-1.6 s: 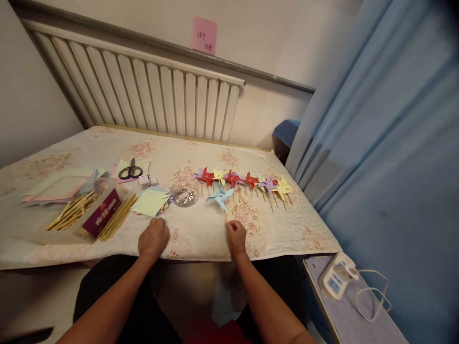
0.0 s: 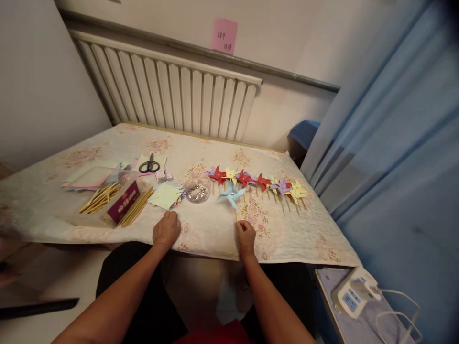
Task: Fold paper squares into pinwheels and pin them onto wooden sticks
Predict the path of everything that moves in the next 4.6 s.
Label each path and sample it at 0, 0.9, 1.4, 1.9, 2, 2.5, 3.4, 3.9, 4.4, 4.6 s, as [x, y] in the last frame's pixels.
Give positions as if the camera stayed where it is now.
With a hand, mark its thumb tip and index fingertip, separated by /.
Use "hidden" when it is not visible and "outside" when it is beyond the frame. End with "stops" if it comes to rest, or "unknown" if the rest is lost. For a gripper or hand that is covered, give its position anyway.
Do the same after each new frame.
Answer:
light blue paper pinwheel on a wooden stick: [232, 196] [232, 196] [231, 194] [231, 194] [230, 194] [231, 195] [270, 186] [256, 178] stops
right hand: [238, 224]/[236, 226] [238, 224]/[236, 226] [238, 223]/[237, 225] [238, 222]/[236, 224] [238, 222]/[236, 224] [241, 222]/[238, 223] [267, 211]/[263, 211] [258, 200]/[255, 201] stops

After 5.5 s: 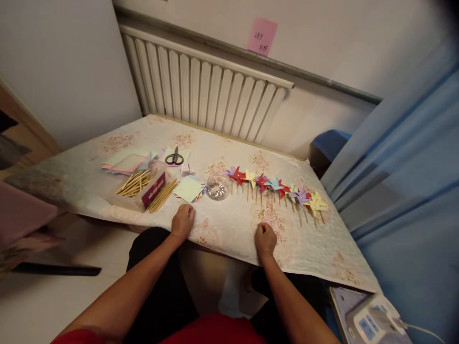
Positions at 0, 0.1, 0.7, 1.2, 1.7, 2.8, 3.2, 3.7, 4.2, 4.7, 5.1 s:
pale green paper square with diagonal cuts: [188, 189] [188, 189] [189, 186] [192, 184] [192, 182] [219, 195] [232, 232] [232, 232] [236, 229] stops
left hand: [192, 210]/[193, 211] [191, 208]/[191, 206] [193, 198]/[192, 198] [188, 187]/[188, 189] [183, 181]/[184, 183] [212, 192]/[210, 191] [232, 210]/[230, 216] [228, 225]/[229, 218] [225, 218]/[224, 210] [241, 215]/[243, 206] [239, 215]/[239, 205]

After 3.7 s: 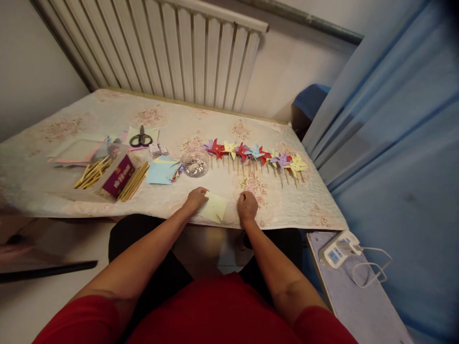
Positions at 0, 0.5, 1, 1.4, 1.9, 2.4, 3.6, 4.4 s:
left hand: [208, 200]/[209, 194] [205, 194]/[204, 187] [221, 189]/[223, 180] [220, 189]/[219, 179] [217, 189]/[219, 179] [215, 187]/[215, 178] [212, 189]/[211, 180] [212, 189]/[211, 179]
right hand: [245, 195]/[240, 197] [245, 195]/[240, 196] [245, 195]/[240, 196] [245, 194]/[241, 195] [224, 179]/[222, 179] [217, 186]/[220, 182] [216, 190]/[217, 182] [225, 201]/[229, 189]

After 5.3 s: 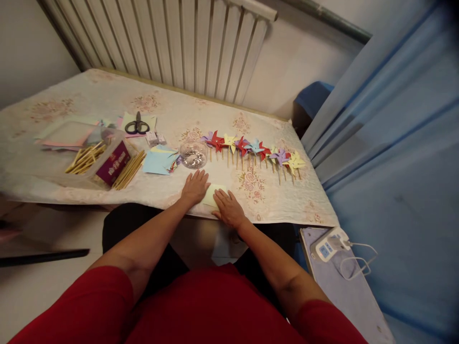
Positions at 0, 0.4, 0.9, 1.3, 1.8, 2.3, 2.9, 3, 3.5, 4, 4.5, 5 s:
left hand: [208, 183]/[208, 175] [211, 190]/[212, 177] [212, 199]/[213, 188] [208, 200]/[210, 189] [208, 200]/[210, 189] [197, 197]/[198, 187] [218, 193]/[220, 184] [218, 194]/[219, 184] [214, 198]/[216, 187] [214, 199]/[215, 188] [214, 199]/[216, 188] [200, 193]/[199, 185]

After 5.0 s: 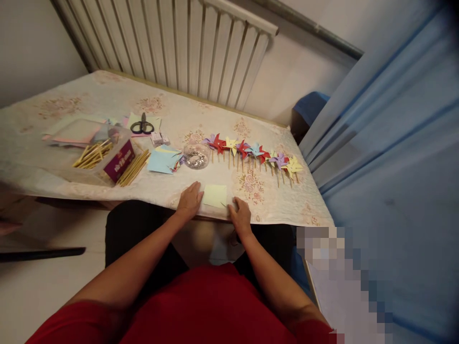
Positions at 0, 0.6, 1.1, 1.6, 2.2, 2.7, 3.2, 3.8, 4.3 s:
pale green paper square with diagonal cuts: [214, 195] [208, 186] [200, 161] [193, 157] [191, 155] [200, 154] [186, 150] [181, 150] [182, 152]
left hand: [201, 192]/[200, 185] [205, 192]/[203, 184] [212, 182]/[214, 177] [215, 179]/[216, 176] [213, 175]/[214, 173] [211, 180]/[219, 172] [212, 180]/[212, 181] stops
right hand: [229, 205]/[232, 198] [224, 199]/[226, 194] [227, 186]/[230, 180] [222, 184]/[226, 181] [219, 180]/[222, 177] [225, 176]/[228, 171] [219, 177]/[222, 173] [215, 178]/[218, 175] [214, 179]/[217, 177]

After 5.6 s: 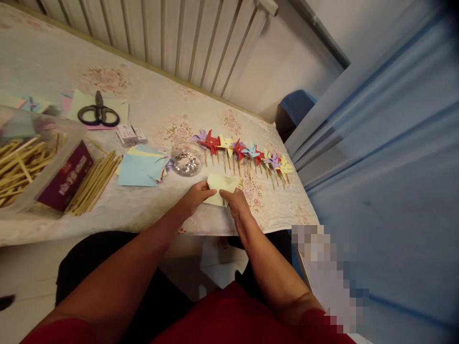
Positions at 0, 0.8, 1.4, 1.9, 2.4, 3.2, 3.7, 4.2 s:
right hand: [219, 191]/[220, 185] [219, 195]/[219, 190] [225, 200]/[222, 195] [218, 200]/[215, 201] [218, 196]/[219, 200] stops

